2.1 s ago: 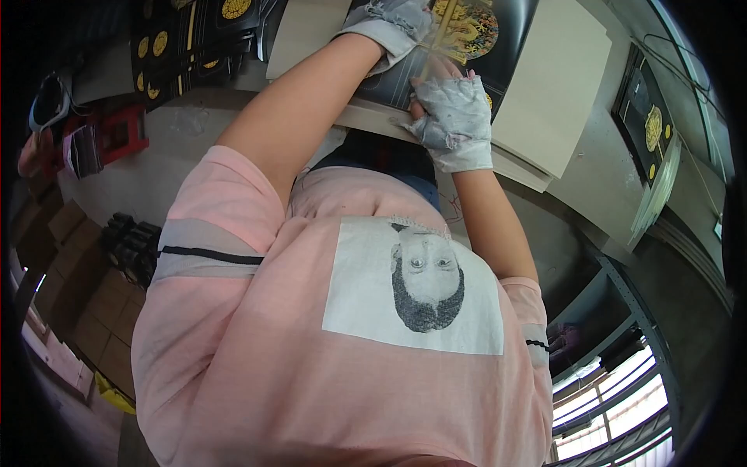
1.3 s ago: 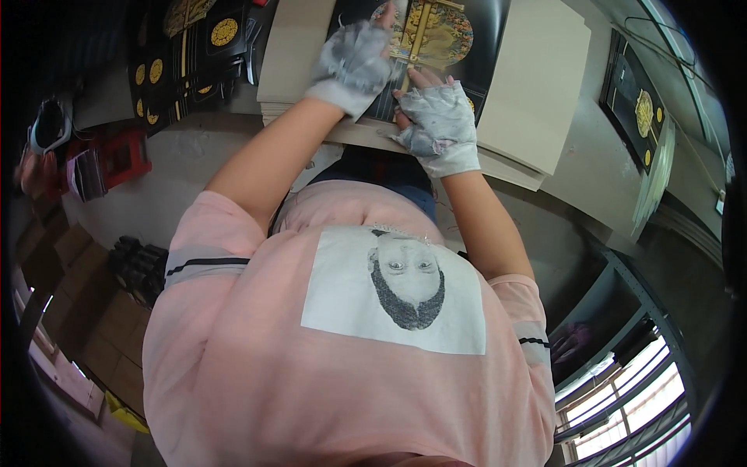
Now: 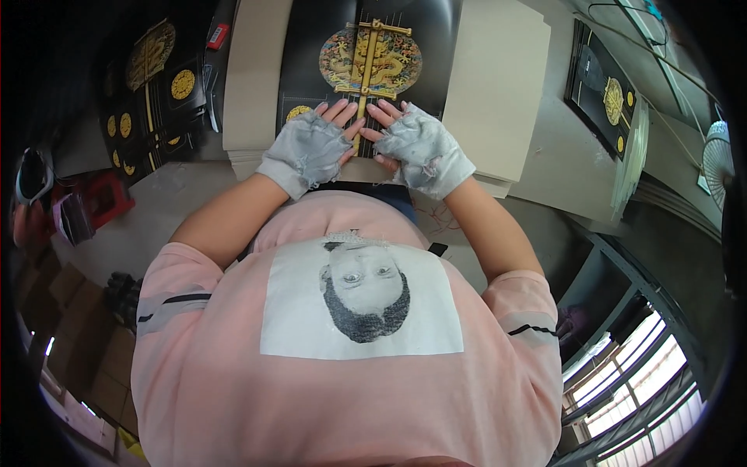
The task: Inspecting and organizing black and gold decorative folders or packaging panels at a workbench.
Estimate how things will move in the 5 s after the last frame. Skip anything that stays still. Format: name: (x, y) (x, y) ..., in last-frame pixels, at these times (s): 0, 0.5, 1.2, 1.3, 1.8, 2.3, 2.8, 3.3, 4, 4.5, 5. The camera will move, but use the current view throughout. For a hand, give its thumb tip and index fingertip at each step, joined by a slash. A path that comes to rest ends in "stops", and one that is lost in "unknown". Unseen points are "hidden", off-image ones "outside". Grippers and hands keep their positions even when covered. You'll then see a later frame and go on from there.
black and gold dragon folder: (370, 56) (368, 61) (367, 60) (368, 62) (371, 55) outside (149, 43) (140, 68) stops
black and gold dragon folder: hidden hidden hidden hidden hidden (361, 67) (361, 67) (361, 67) (417, 73) (420, 67) (459, 78)
left hand: (348, 150)/(356, 119) (343, 165)/(356, 135) (347, 161)/(357, 130) (347, 159)/(356, 129) (352, 160)/(359, 118) (261, 51)/outside (157, 122)/(157, 91) (248, 95)/(230, 63) (251, 90)/(215, 76) (229, 83)/(217, 66) (341, 32)/outside
right hand: (381, 158)/(366, 127) (405, 19)/outside outside (397, 16)/outside (374, 204)/(383, 163) (492, 99)/(508, 98) (471, 96)/(494, 94) (469, 96)/(493, 93) (441, 103)/(464, 80) (472, 109)/(503, 92) (408, 126)/(425, 82)

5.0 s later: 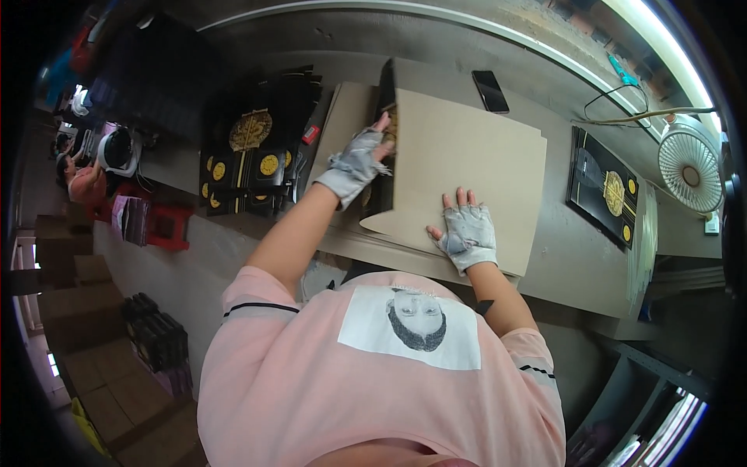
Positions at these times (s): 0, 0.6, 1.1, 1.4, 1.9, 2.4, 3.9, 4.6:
black and gold dragon folder: (449, 175) (437, 176) (429, 177) (433, 177) (435, 185) (440, 186) (433, 156) (418, 143)
left hand: (392, 151)/(382, 113) (418, 182)/(417, 145) (403, 176)/(403, 148) (350, 168)/(351, 149) (394, 212)/(392, 179) unknown
right hand: (433, 229)/(449, 196) (430, 188)/(430, 195) (422, 185)/(420, 196) (422, 188)/(419, 196) (415, 197)/(421, 197) (413, 185)/(417, 193) (398, 227)/(407, 196) (400, 229)/(410, 199)

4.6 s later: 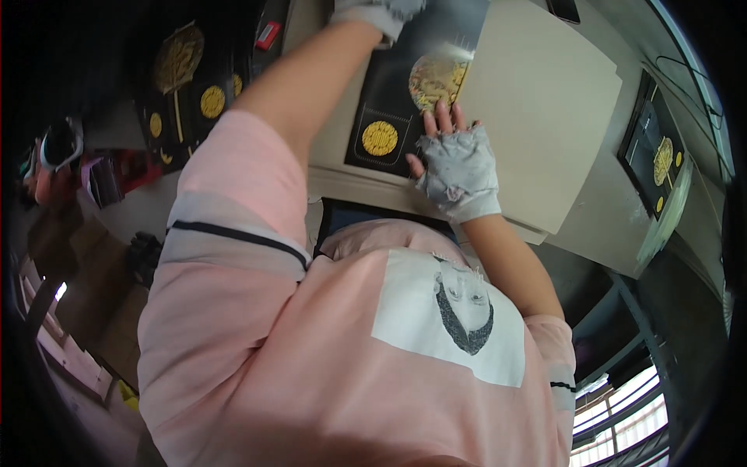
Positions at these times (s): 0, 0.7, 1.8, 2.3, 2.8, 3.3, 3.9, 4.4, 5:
black and gold dragon folder: (481, 91) (483, 87) (465, 82) (473, 93) (450, 79) (441, 84) stops
left hand: outside (371, 59)/(344, 34) (347, 51)/(326, 34) (366, 76)/(362, 44) (384, 86)/(372, 49) (384, 91)/(368, 59) (383, 91)/(368, 58) (385, 90)/(368, 58) (390, 98)/(373, 61)
right hand: (414, 158)/(429, 114) (414, 146)/(431, 101) (564, 156)/(572, 163) (563, 182)/(584, 164) (457, 152)/(473, 109) (445, 149)/(485, 80) (446, 151)/(468, 87) stops

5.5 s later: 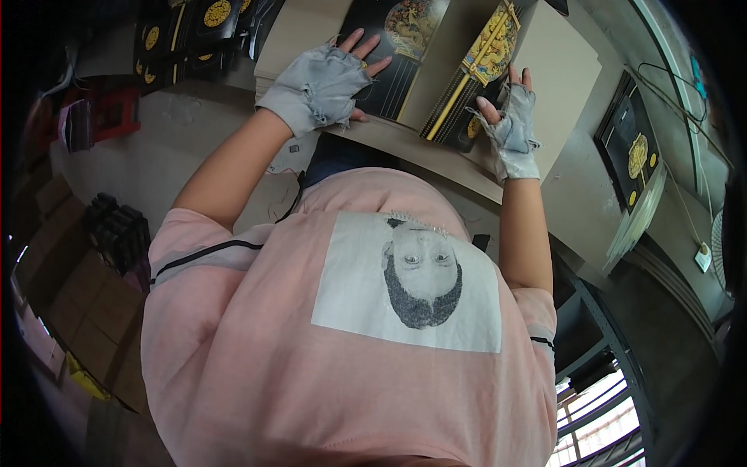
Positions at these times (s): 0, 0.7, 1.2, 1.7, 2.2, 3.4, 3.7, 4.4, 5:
black and gold dragon folder: (444, 47) (461, 43) (471, 42) (468, 39) (463, 45) (466, 41) (465, 34) (466, 44) (459, 40)
right hand: (471, 99)/(511, 65) (502, 106)/(529, 73) (419, 61)/(430, 40) (419, 64)/(422, 77) (419, 67)/(415, 80) (379, 91)/(390, 55) (378, 94)/(390, 56) (372, 110)/(386, 73) (375, 97)/(390, 61)

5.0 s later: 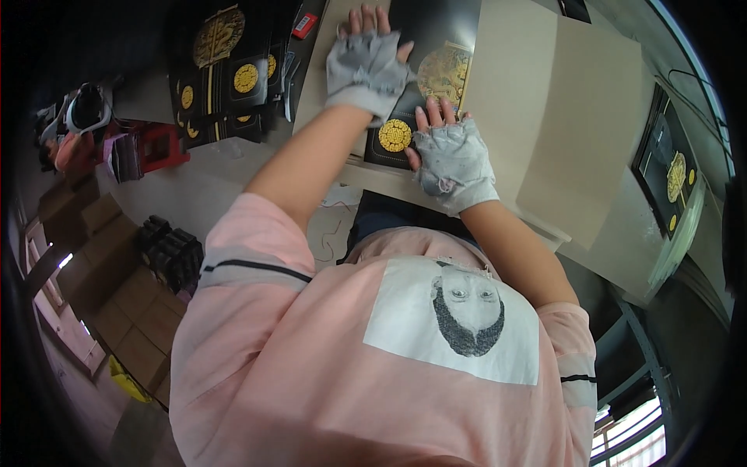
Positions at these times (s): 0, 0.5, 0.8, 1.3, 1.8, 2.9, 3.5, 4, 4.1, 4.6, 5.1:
black and gold dragon folder: (488, 84) (486, 81) (489, 82) (495, 90) (470, 82) stops
left hand: (406, 45)/(377, 9) (385, 119)/(366, 80) (436, 98)/(435, 62) (447, 113)/(434, 95) (441, 104)/(436, 69) (437, 99)/(434, 63) (436, 98)/(434, 62) (439, 100)/(438, 64) (443, 103)/(445, 68) (451, 115)/(457, 87) (448, 127)/(461, 90)
right hand: (412, 151)/(423, 112) (412, 146)/(422, 104) (441, 173)/(440, 145) (608, 204)/(599, 188) (449, 141)/(491, 84) (448, 163)/(448, 133) stops

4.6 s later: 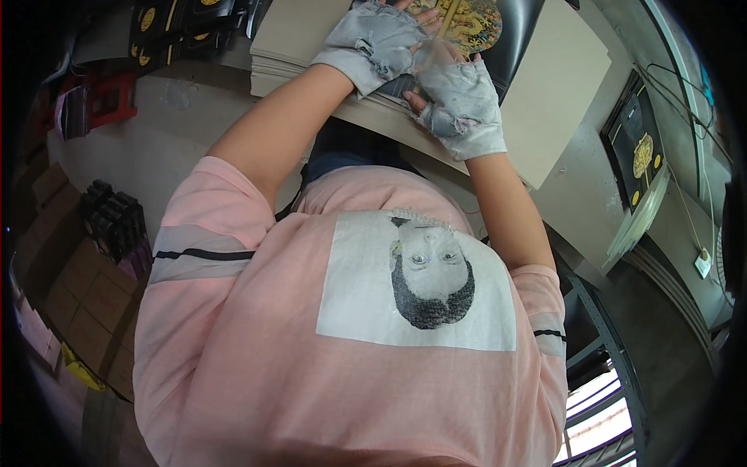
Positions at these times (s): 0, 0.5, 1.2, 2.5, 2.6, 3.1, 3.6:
black and gold dragon folder: (446, 19) (447, 18) (426, 22) (420, 30) (419, 24) (427, 14) outside
left hand: (426, 43)/(435, 21) (419, 59)/(437, 27) (400, 80)/(415, 43) (399, 84)/(409, 49) (399, 81)/(410, 47) (409, 98)/(422, 49) (391, 70)/(428, 39)
right hand: (410, 95)/(420, 64) (412, 97)/(419, 68) (435, 104)/(431, 70) (461, 30)/outside (444, 76)/(459, 30) (483, 98)/(506, 94) (510, 52)/(510, 33)

